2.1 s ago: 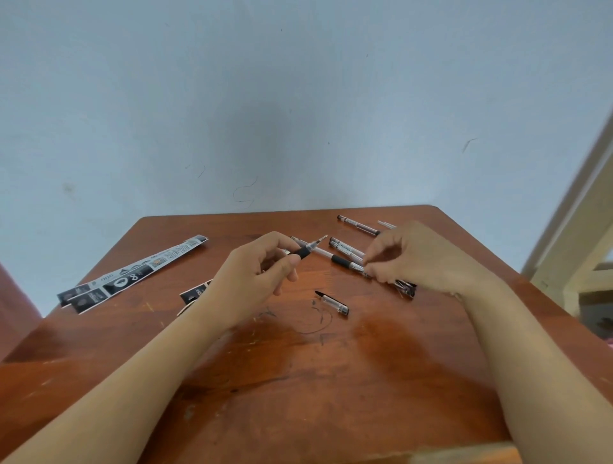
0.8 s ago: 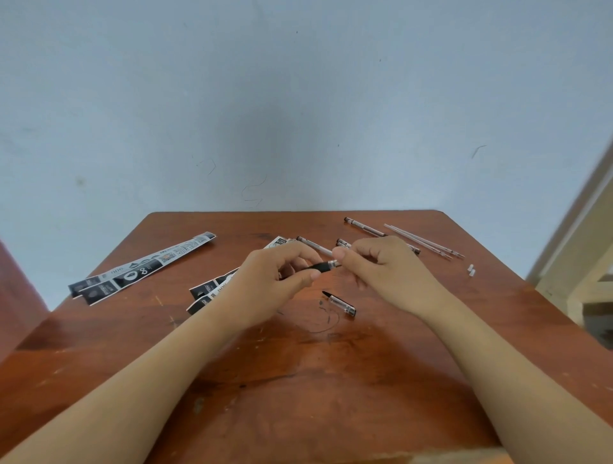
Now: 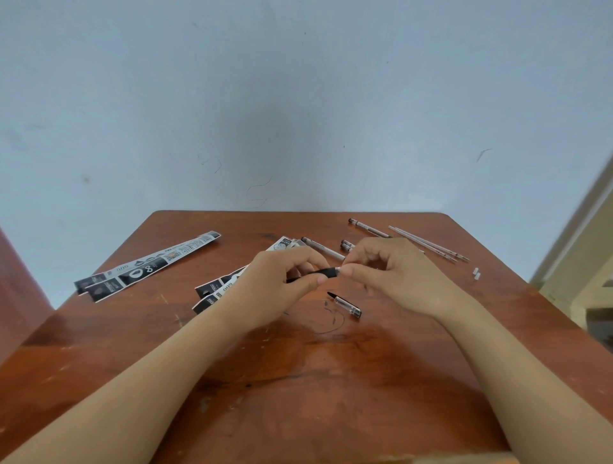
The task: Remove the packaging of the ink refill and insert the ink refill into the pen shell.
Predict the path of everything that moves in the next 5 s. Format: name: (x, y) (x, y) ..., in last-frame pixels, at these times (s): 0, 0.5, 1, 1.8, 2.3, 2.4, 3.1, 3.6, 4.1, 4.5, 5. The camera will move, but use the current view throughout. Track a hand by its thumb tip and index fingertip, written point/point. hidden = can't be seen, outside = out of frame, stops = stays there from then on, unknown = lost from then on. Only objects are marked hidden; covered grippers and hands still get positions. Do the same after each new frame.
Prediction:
clear pen with black grip: (324, 274) (326, 271) (303, 254) (315, 278) (321, 284) (323, 285) (383, 218) (379, 242) (381, 243) (370, 236) (370, 236)
metal pen tip cone: (341, 271) (343, 271) (326, 249) hidden hidden hidden hidden hidden hidden hidden hidden
clear pen cap with black clip: (345, 304) (345, 304) (337, 298) (345, 279) (345, 284) (345, 285) hidden hidden hidden hidden hidden
clear pen with black grip: (325, 250) (325, 250) (325, 250) (325, 250) (325, 250) (325, 250) (325, 250) (325, 250) (325, 250) (343, 259) (349, 243)
clear pen cap with black clip: hidden hidden hidden hidden hidden hidden (373, 273) (373, 273) (373, 273) (374, 271) (386, 248)
left hand: (327, 275)/(337, 270) (325, 275)/(325, 270) (295, 262)/(301, 251) (310, 285)/(317, 278) (312, 288)/(310, 288) (312, 289)/(309, 289) (313, 270)/(317, 253) (335, 309)/(337, 279) (335, 308)/(337, 278) (334, 308)/(337, 278) (324, 275)/(322, 248)
right hand: (334, 267)/(340, 273) (335, 254)/(350, 286) (324, 301)/(331, 293) (326, 273)/(321, 274) (323, 283)/(316, 281) (324, 282)/(315, 279) (411, 225)/(405, 226) (407, 249)/(403, 253) (406, 242)/(403, 242) (358, 261)/(360, 256) (372, 241)/(372, 248)

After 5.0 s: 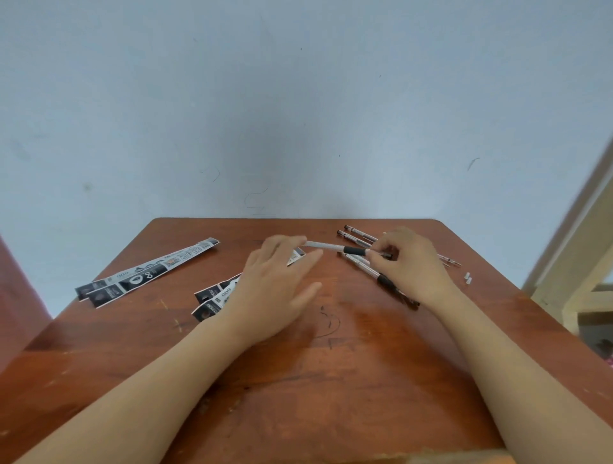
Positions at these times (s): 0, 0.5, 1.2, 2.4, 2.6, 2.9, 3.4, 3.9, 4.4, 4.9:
clear pen with black grip: (343, 249) (326, 271) (329, 273) (310, 258) (315, 259) (323, 263) (322, 266) (321, 271) stops
clear pen cap with black clip: (379, 254) (350, 272) (350, 274) (345, 303) stops
metal pen tip cone: hidden hidden hidden (333, 254) (335, 256) (339, 262) (340, 266) (339, 273) (345, 276) (345, 271)
left hand: (320, 280)/(318, 254) (309, 267)/(306, 271) (312, 272)/(307, 281) (291, 258)/(298, 245) (294, 259)/(301, 249) (302, 267)/(309, 261) (303, 269)/(313, 266) (301, 275)/(317, 278) (302, 278)/(315, 299) (299, 276)/(310, 281)
right hand: (367, 247)/(366, 254) (336, 268)/(327, 269) (326, 275)/(325, 285) (327, 284)/(324, 274) (334, 253)/(333, 261) (334, 251)/(334, 280) (335, 257)/(332, 281) (334, 265)/(338, 291) (324, 282)/(326, 279) (326, 280)/(325, 263)

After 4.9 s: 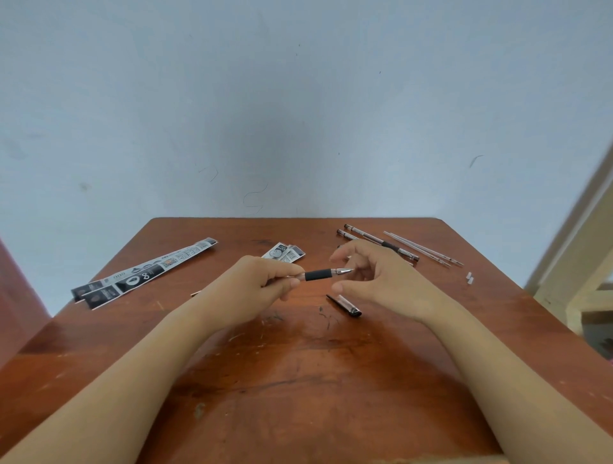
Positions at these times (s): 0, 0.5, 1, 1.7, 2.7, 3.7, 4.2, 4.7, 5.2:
clear pen with black grip: (312, 276) (312, 277) (305, 265) (304, 272) (306, 274) (317, 314) (317, 318) (297, 308) (297, 308)
metal pen tip cone: (344, 272) (338, 274) (365, 248) (357, 296) stops
empty clear ink refill: hidden hidden (338, 259) (336, 270) (333, 273) (416, 243) (416, 244) (424, 247) (424, 247)
black and white refill wrapper: (244, 275) (244, 275) (244, 275) (244, 275) (244, 275) (244, 275) (244, 275) (278, 251) (269, 261)
left hand: (297, 277)/(309, 282) (298, 277)/(308, 281) (294, 266)/(301, 271) (297, 268)/(302, 273) (299, 268)/(306, 270) (310, 306)/(324, 304) (312, 309)/(327, 307) (285, 261)/(289, 259) (257, 265)/(259, 256)
right hand: (324, 281)/(323, 263) (329, 272)/(332, 271) (355, 250)/(358, 248) (344, 294)/(340, 292) (337, 266)/(334, 271) (447, 248)/(442, 249) (447, 260)/(442, 260) (390, 238)/(390, 247) (319, 267)/(317, 262)

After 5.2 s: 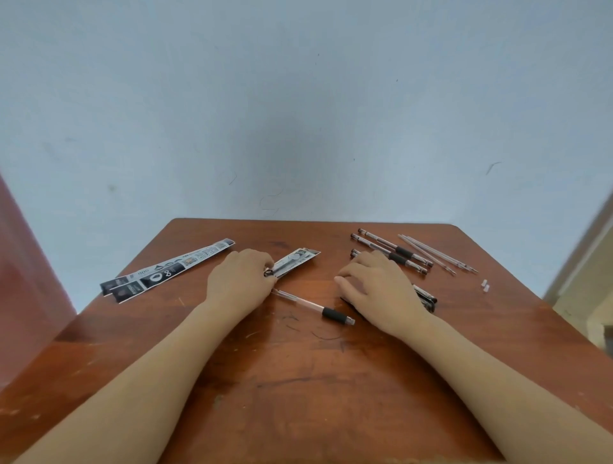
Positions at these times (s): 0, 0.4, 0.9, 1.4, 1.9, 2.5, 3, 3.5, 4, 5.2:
black and white refill wrapper: (284, 262) (316, 245) (327, 260) (324, 259) (324, 257) (321, 262) (296, 246) (198, 222) (211, 251) (173, 269)
black ink refill: hidden hidden hidden hidden hidden hidden (364, 236) (381, 224) (371, 230) (330, 259)
left hand: (273, 266)/(275, 258) (296, 252)/(308, 241) (310, 259)/(328, 247) (307, 260)/(322, 241) (304, 260)/(319, 242) (305, 260)/(321, 241) (280, 245)/(293, 227) (178, 226)/(187, 219) (192, 252)/(201, 250) (306, 259)/(321, 255)
right hand: (334, 269)/(331, 265) (343, 259)/(348, 227) (344, 250)/(350, 217) (363, 243)/(353, 231) (372, 246)/(363, 245) (349, 257)/(345, 256) (385, 231)/(389, 234) (416, 227)/(423, 239) (407, 227)/(413, 242) (359, 247)/(366, 259)

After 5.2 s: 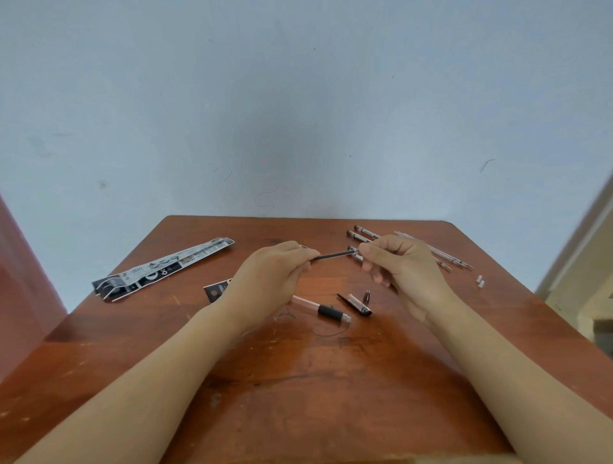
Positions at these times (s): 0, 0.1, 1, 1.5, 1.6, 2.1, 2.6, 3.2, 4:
clear pen with black grip: (312, 305) (312, 305) (312, 305) (312, 305) (312, 305) (312, 305) (312, 305) (312, 305) (334, 276)
black ink refill: (328, 255) (329, 255) (308, 247) (318, 257) (319, 259) (317, 259) (319, 246) (352, 253) (387, 243)
tiny white refill tip protector: (359, 251) (360, 251) (457, 214) (490, 266) (488, 273) (483, 289) (487, 288) (493, 287) (493, 287)
left hand: (303, 256)/(318, 252) (302, 256)/(319, 253) (284, 251)/(292, 267) (300, 261)/(313, 251) (300, 261)/(314, 251) (301, 261)/(315, 250) (306, 256)/(320, 254) (337, 275)/(333, 284) (327, 274)/(348, 275)
right hand: (357, 244)/(363, 256) (358, 243)/(365, 255) (459, 213)/(458, 216) (504, 275)/(507, 283) (498, 282)/(501, 284) (494, 287)/(491, 284) (443, 226)/(444, 252) (357, 238)/(356, 249) (413, 220)/(414, 229)

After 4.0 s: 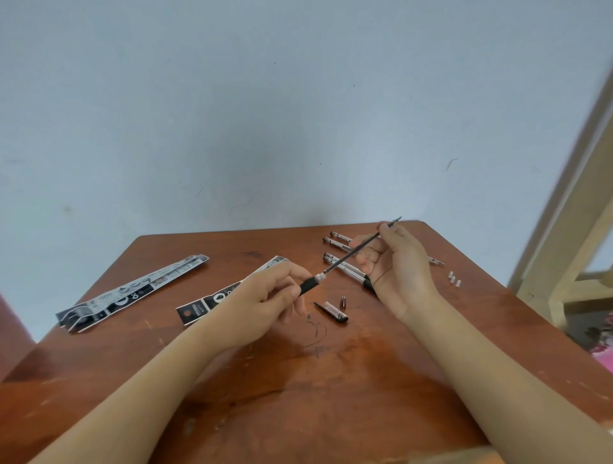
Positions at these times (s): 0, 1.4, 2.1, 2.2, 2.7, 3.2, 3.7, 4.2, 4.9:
clear pen with black grip: (306, 286) (296, 279) (291, 268) (291, 268) (291, 270) (295, 276) (298, 280) (298, 286) (300, 286)
metal pen tip cone: (343, 303) (343, 303) (343, 303) (343, 303) (343, 300) (336, 251) (330, 266) (323, 277) (317, 281)
black ink refill: (356, 249) (358, 234) (309, 253) (309, 253) (311, 254) (318, 263) (320, 270) hidden hidden
left hand: (299, 284)/(320, 284) (290, 274)/(319, 255) (282, 268)/(307, 262) (283, 268)/(308, 262) (283, 270)/(308, 262) (293, 278)/(312, 264) (296, 284)/(315, 268) (297, 289)/(319, 271) (296, 290)/(317, 273)
right hand: (380, 224)/(380, 233) (374, 209)/(370, 217) (343, 257)/(335, 257) (333, 269)/(326, 270) (332, 297)/(326, 298) (332, 254)/(334, 250) (322, 267)/(322, 261) (317, 276)/(314, 273) (311, 270)/(309, 263)

